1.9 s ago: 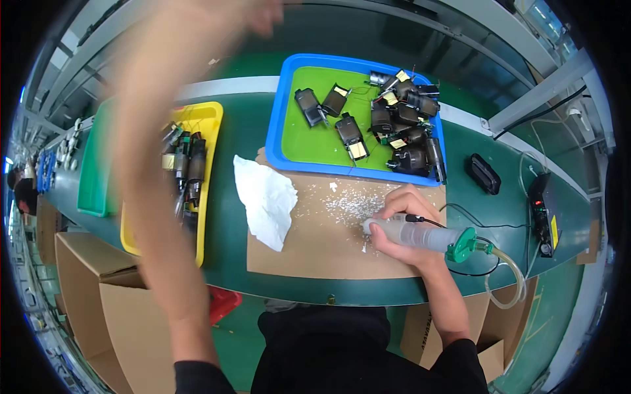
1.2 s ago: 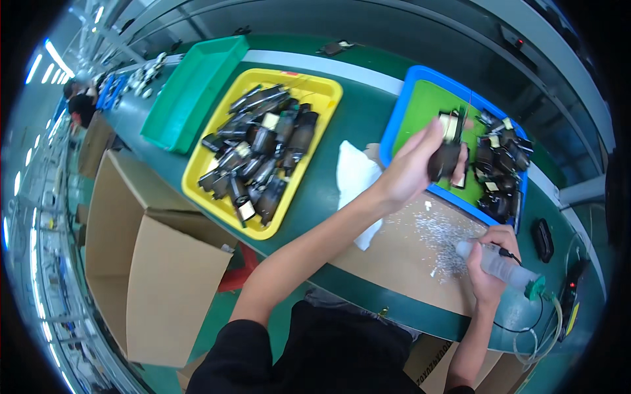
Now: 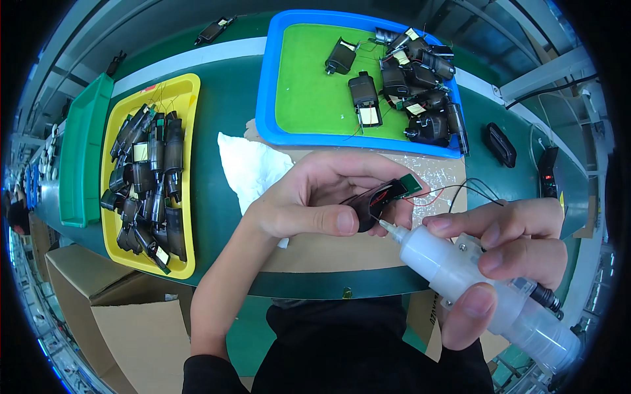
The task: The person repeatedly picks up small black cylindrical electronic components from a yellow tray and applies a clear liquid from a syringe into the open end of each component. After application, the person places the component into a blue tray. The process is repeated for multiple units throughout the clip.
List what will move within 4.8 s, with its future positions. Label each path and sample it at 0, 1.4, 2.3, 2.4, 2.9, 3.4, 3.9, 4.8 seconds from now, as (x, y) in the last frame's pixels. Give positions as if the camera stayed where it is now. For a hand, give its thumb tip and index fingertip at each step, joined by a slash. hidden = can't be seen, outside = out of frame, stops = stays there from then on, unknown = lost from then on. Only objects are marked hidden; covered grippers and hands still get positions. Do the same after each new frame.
clear glue dispensing syringe: (483, 293) (471, 308) (471, 315) (471, 315) (474, 317) (501, 292) (473, 241) (478, 262)
black component with wires: (375, 203) (369, 216) (364, 219) (364, 219) (362, 219) (349, 158) (246, 172) (147, 193)
left hand: (364, 226)/(399, 176) (354, 252)/(406, 197) (339, 246)/(408, 200) (340, 246)/(407, 201) (333, 249)/(406, 199) (353, 193)/(381, 128) (214, 137)/(211, 104) (373, 102)/(357, 70)
right hand: (443, 287)/(492, 259) (441, 305)/(489, 289) (433, 315)/(494, 291) (433, 315)/(493, 291) (443, 319)/(497, 291) (491, 268)/(500, 241) (437, 214)/(446, 209) (440, 225)/(452, 220)

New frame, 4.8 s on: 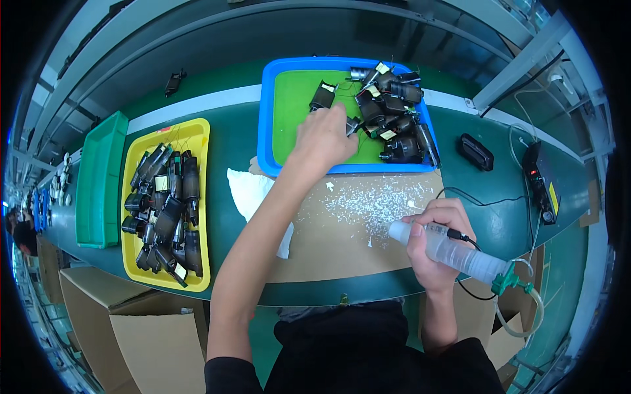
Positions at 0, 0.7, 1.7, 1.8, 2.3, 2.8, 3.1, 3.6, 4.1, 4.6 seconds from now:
clear glue dispensing syringe: (452, 253) (481, 274) (452, 279) (453, 282) (450, 280) (448, 282) (447, 282) (449, 284) (471, 286) (444, 234)
black component with wires: (350, 126) (362, 179) (367, 217) (369, 219) (366, 222) (360, 224) (358, 225) (359, 227) (357, 203) (152, 191)
left hand: (354, 134)/(338, 108) (348, 166)/(382, 144) (358, 251)/(389, 191) (362, 256)/(390, 193) (359, 261)/(383, 199) (355, 267)/(384, 203) (351, 269)/(382, 205) (348, 272)/(381, 208) (357, 237)/(384, 177) (164, 197)/(150, 172)
right hand: (412, 226)/(422, 220) (466, 255)/(480, 230) (423, 277)/(451, 249) (423, 279)/(451, 252) (419, 285)/(446, 257) (415, 286)/(445, 260) (415, 287)/(445, 262) (416, 288)/(448, 266) (480, 282)/(486, 253) (412, 218)/(417, 215)

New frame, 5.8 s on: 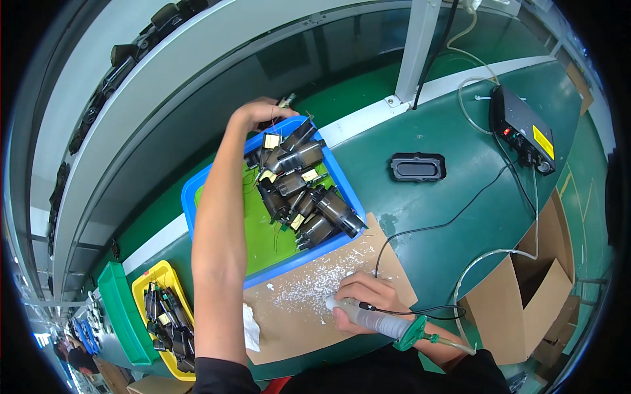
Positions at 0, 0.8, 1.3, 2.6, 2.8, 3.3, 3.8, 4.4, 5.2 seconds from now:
clear glue dispensing syringe: (377, 320) (372, 321) (379, 317) (396, 339) (382, 387) outside stops
black component with wires: (274, 111) (221, 147) (161, 196) (250, 292) (264, 307) (260, 346) (262, 347) stops
left hand: (300, 111)/(290, 118) (242, 140)/(238, 151) (166, 203)/(163, 183) (253, 299)/(258, 258) (239, 307)/(273, 268) (241, 357)/(280, 315) (246, 362)/(281, 318) (246, 367)/(290, 322) (240, 371)/(287, 327)
right hand: (337, 308)/(343, 299) (336, 311)/(339, 299) (339, 308)/(343, 296) (358, 321)/(370, 309) (352, 368)/(380, 351) outside/(300, 393) outside/(295, 388) outside/(295, 393) outside

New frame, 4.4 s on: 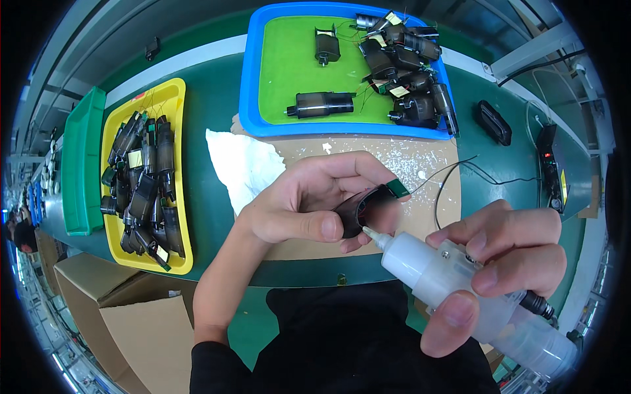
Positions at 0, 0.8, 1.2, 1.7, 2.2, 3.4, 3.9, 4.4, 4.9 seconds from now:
clear glue dispensing syringe: (475, 300) (473, 305) (473, 310) (473, 313) (473, 311) (484, 229) (522, 275) (492, 290) (485, 297)
black component with wires: (322, 104) (322, 104) (322, 104) (322, 104) (322, 104) (327, 70) (352, 156) (361, 193) (372, 193)
left hand: (347, 232)/(390, 185) (336, 236)/(388, 189) (335, 238)/(389, 191) (329, 240)/(389, 195) (326, 236)/(386, 196) (325, 78)/(338, 59) (312, 110)/(395, 115) (337, 186)/(391, 164) (358, 214)/(394, 169)
right hand: (420, 304)/(486, 272) (415, 308)/(482, 281) (422, 307)/(490, 280) (429, 310)/(496, 282) (435, 317)/(493, 281) (443, 198)/(457, 193) (513, 266)/(524, 224) (448, 298)/(498, 248) (433, 296)/(492, 259)

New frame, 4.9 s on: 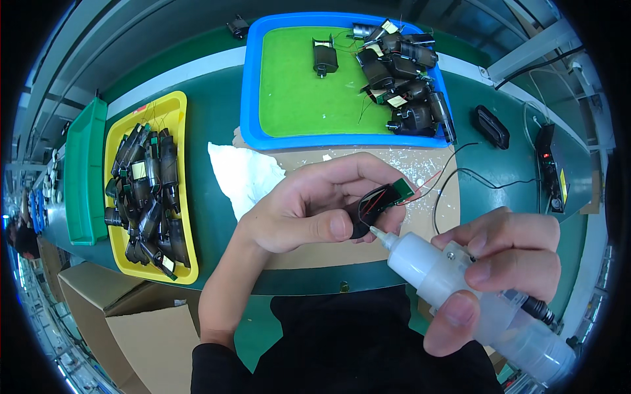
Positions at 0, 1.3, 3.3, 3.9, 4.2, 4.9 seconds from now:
clear glue dispensing syringe: (477, 303) (476, 310) (449, 279) (484, 273) (502, 292) (486, 302)
black component with wires: (371, 207) (365, 225) (138, 160) stops
black component with wires: hidden hidden outside (315, 99) (350, 152) (353, 196)
left hand: (356, 229)/(392, 181) (346, 246)/(395, 206) outside (333, 111)/(332, 74) (337, 137)/(371, 114) (322, 196)/(385, 161)
right hand: (427, 303)/(484, 267) (420, 317)/(482, 285) (416, 252)/(434, 243) (440, 244)/(468, 230) (473, 283)/(511, 251) (466, 306)/(503, 257)

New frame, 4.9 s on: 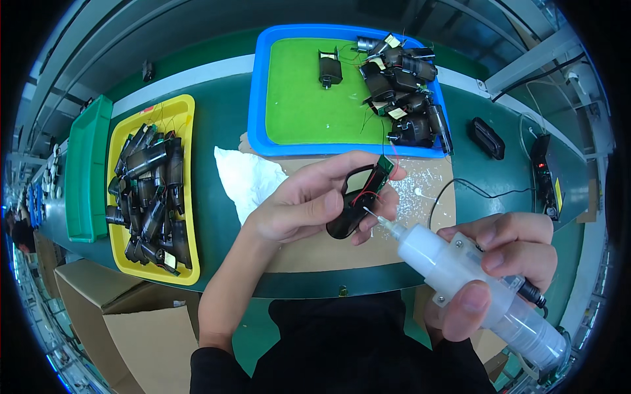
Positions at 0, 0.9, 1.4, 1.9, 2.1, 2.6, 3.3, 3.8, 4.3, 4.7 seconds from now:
clear glue dispensing syringe: (481, 294) (463, 297) (462, 296) (462, 302) (463, 304) (462, 305) (463, 247) (446, 243) (462, 258) (488, 300)
black component with wires: (329, 69) (329, 69) (329, 69) (329, 69) (329, 69) (329, 69) (329, 69) (329, 69) (314, 70) (349, 179)
black component with wires: (357, 200) (354, 220) (351, 223) (349, 225) (350, 227) (348, 228) (212, 173) (152, 205) stops
left hand: (331, 198)/(386, 169) (347, 253)/(385, 196) (341, 256)/(377, 203) (337, 262)/(378, 208) (338, 268)/(381, 210) (336, 267)/(380, 209) (230, 184)/(228, 130) (288, 98)/(276, 75) (336, 71)/(332, 62) (333, 150)/(378, 135)
right hand: (463, 295)/(495, 254) (419, 300)/(472, 264) (413, 303)/(464, 268) (419, 302)/(468, 271) (425, 300)/(473, 270) (428, 302)/(472, 272) (430, 224)/(443, 215) (408, 222)/(419, 215) (427, 231)/(441, 223) (449, 292)/(487, 251)

